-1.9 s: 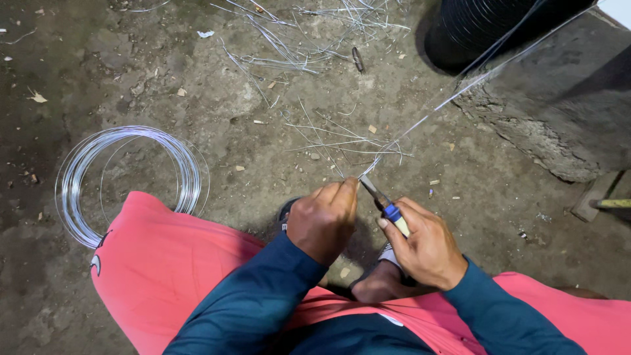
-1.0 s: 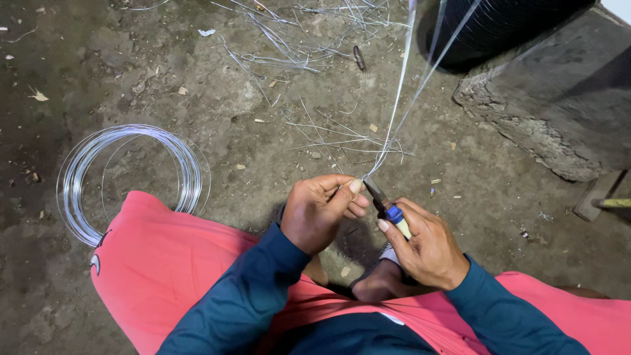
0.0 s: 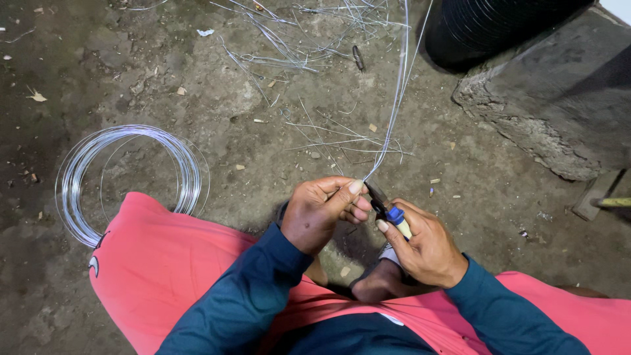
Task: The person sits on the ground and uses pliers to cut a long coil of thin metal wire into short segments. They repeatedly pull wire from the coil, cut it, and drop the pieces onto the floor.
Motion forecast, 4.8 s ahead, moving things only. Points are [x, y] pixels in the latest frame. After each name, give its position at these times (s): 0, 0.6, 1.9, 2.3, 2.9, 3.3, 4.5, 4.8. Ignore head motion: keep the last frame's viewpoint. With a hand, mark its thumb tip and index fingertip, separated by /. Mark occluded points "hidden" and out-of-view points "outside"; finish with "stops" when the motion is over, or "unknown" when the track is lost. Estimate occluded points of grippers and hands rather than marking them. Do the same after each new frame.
pliers with blue and cream handles: [390, 212] [388, 208] [383, 219] [362, 253] [376, 229] [401, 191] [410, 205] [407, 224]
twisted bundle of thin wire strands: [391, 123] [382, 121] [315, 127] [264, 111] [300, 116] [364, 158] [361, 170] [282, 115]
left hand: [356, 187]/[366, 193] [352, 184]/[365, 189] [326, 158]/[332, 155] [264, 116]/[271, 112] [298, 125]/[305, 121] [358, 167]/[358, 165] [356, 178]/[362, 171] [340, 123]/[352, 116]
right hand: [382, 225]/[386, 223] [381, 223]/[384, 216] [369, 234]/[371, 226] [359, 263]/[367, 257] [369, 238]/[376, 233] [393, 203]/[397, 187] [410, 221]/[418, 224] [410, 237]/[424, 239]

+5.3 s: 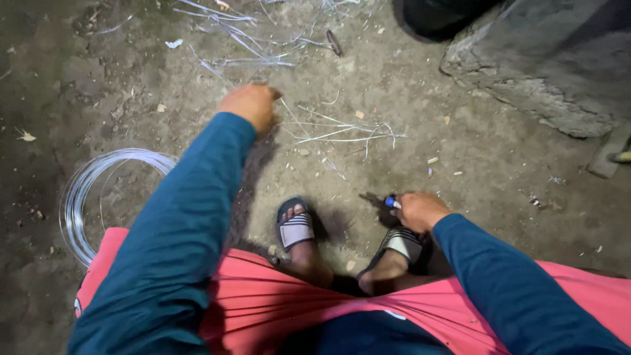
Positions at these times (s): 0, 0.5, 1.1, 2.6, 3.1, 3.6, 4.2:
pliers with blue and cream handles: [391, 201] [393, 212] [395, 226] stops
thin silver wire strands: hidden hidden [321, 159] [101, 218] outside [108, 257] [262, 197]
left hand: [271, 111]/[275, 93] [177, 167]/[171, 156] [172, 217]/[165, 212] [86, 210]/[79, 203] outside [104, 268]/[83, 267] [239, 234]/[234, 216]
right hand: [397, 215]/[403, 211] [373, 209]/[372, 195] [349, 194]/[343, 182] [386, 163]/[381, 151] [414, 119]/[406, 111] [354, 150]/[347, 141] [316, 150]/[309, 136]

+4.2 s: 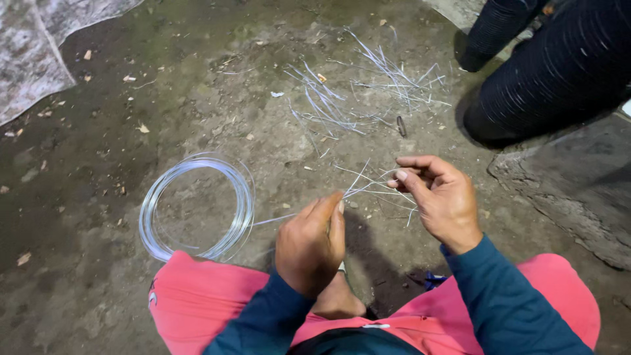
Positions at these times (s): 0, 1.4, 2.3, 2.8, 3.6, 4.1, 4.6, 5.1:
thin silver wire strands: [355, 191] [373, 191] [373, 200] [362, 189] [367, 203] [343, 183] [319, 178] [302, 173]
left hand: [339, 207]/[340, 193] [356, 206]/[360, 191] [361, 215]/[363, 203] [351, 211]/[340, 190] [361, 198]/[364, 192] [366, 205]/[370, 196] [350, 194]/[356, 195] [282, 154]/[294, 154]
right hand: [402, 172]/[398, 161] [393, 190]/[391, 183] [390, 193]/[386, 194] [405, 187]/[404, 185] [373, 204]/[372, 202] [372, 202]/[368, 198] [369, 208]/[365, 201] [366, 227]/[365, 229]

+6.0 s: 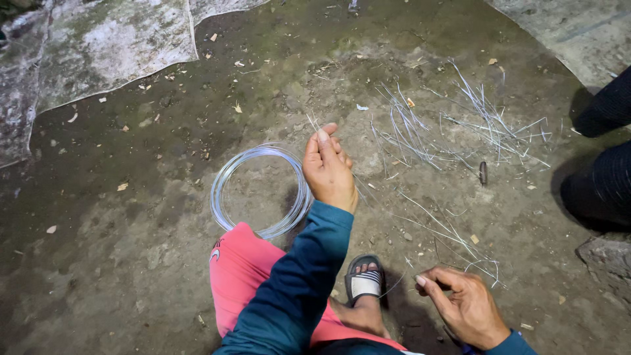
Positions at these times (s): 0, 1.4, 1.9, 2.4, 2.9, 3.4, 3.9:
thin silver wire strands: [360, 192] [352, 195] [341, 178] [355, 206] [350, 205] [359, 215] [402, 276]
left hand: [322, 133]/[335, 127] [298, 134]/[310, 132] [306, 131]/[320, 130] [288, 124]/[301, 124] [283, 145]/[300, 134] [392, 282]/[407, 262] [382, 281]/[388, 280]
right hand: [422, 281]/[424, 285] [421, 287]/[424, 287] [389, 279]/[394, 248] [404, 268]/[390, 276] [404, 275]/[399, 285] [406, 269]/[406, 282] [412, 276]/[402, 283]

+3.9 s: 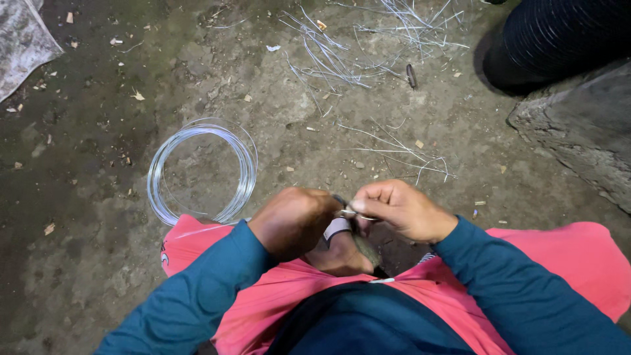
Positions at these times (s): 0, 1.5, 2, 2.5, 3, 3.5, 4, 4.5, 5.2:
thin silver wire strands: [349, 211] [346, 202] [338, 198] [355, 223] [341, 212] [347, 218] [359, 226] [349, 213] [350, 214]
left hand: [329, 224]/[335, 221] [331, 214]/[335, 210] [328, 214]/[328, 204] [336, 239]/[345, 229] [328, 220]/[331, 215] [337, 226]/[339, 218] [343, 237]/[352, 226] [335, 221]/[339, 215] [340, 222]/[341, 216]
right hand: [359, 207]/[352, 217] [362, 209]/[353, 211] [346, 224]/[339, 217] [363, 212]/[359, 214] [357, 233]/[351, 227] [356, 221]/[346, 223] [370, 214]/[369, 215] [364, 232]/[355, 231] [360, 231]/[352, 232]

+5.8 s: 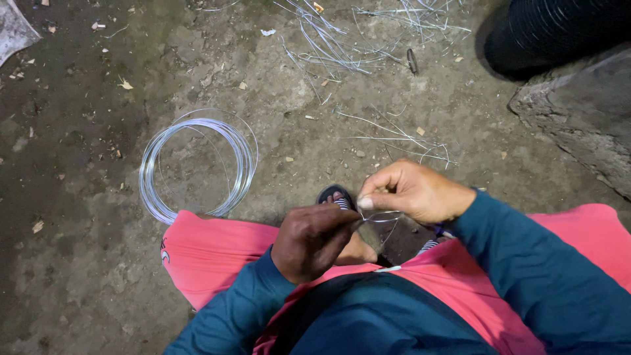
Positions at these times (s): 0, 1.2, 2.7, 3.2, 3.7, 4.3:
thin silver wire strands: [364, 217] [352, 203] [347, 168] [359, 188] [367, 188] [379, 157]
left hand: [349, 227]/[357, 215] [345, 214]/[339, 216] [341, 178]/[341, 172] [342, 204]/[340, 202] [282, 230]/[289, 224] [323, 211]/[315, 181]
right hand: [365, 205]/[363, 211] [360, 213]/[349, 218] [364, 193]/[348, 193] [400, 166]/[391, 181] [454, 141]/[456, 156] [451, 147]/[427, 152]

